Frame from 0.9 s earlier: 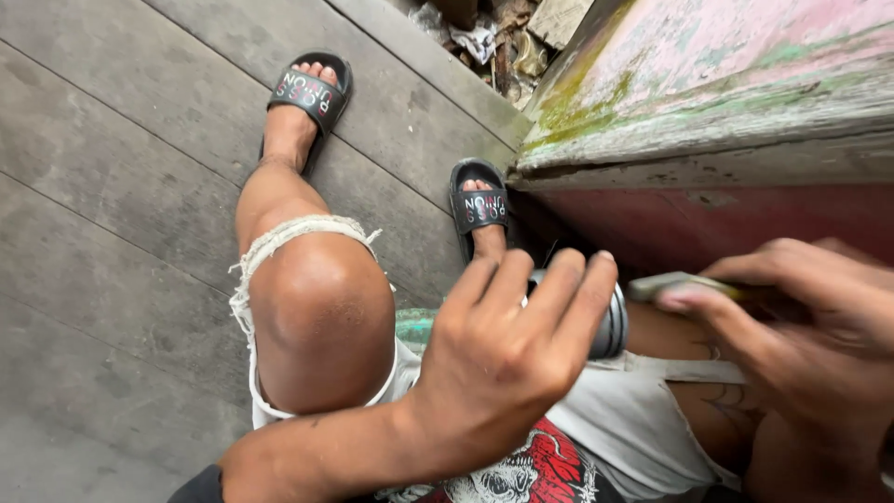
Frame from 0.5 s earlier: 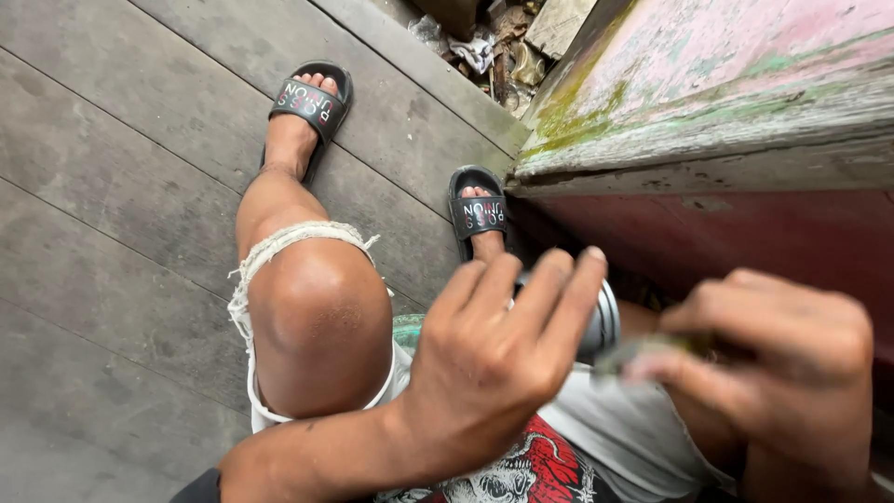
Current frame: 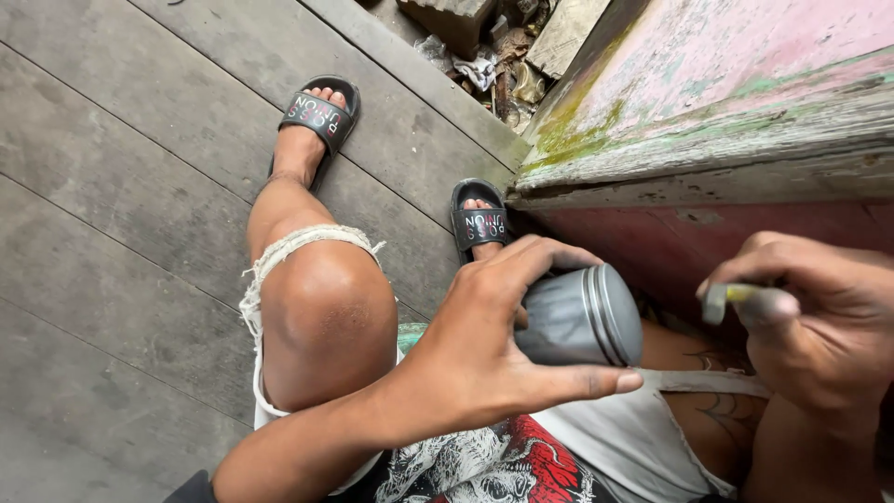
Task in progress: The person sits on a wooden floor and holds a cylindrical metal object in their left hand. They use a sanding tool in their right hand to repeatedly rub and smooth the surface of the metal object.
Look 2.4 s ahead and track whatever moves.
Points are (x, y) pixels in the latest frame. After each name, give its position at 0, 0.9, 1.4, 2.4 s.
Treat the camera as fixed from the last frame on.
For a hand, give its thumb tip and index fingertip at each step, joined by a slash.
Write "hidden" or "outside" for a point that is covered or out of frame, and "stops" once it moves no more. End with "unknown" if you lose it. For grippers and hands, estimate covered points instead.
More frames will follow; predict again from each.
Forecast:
gray metal piston: (580, 319) (606, 371) (605, 372) (605, 391)
slim gray and yellow sanding tool: (731, 296) (681, 382) (690, 359) (705, 393)
left hand: (631, 380)/(601, 278) (634, 325)/(639, 331) (630, 326)/(637, 327) (620, 305)/(630, 387)
right hand: (750, 296)/(708, 302) (722, 320)/(792, 393) (736, 306)/(797, 388) (759, 301)/(782, 385)

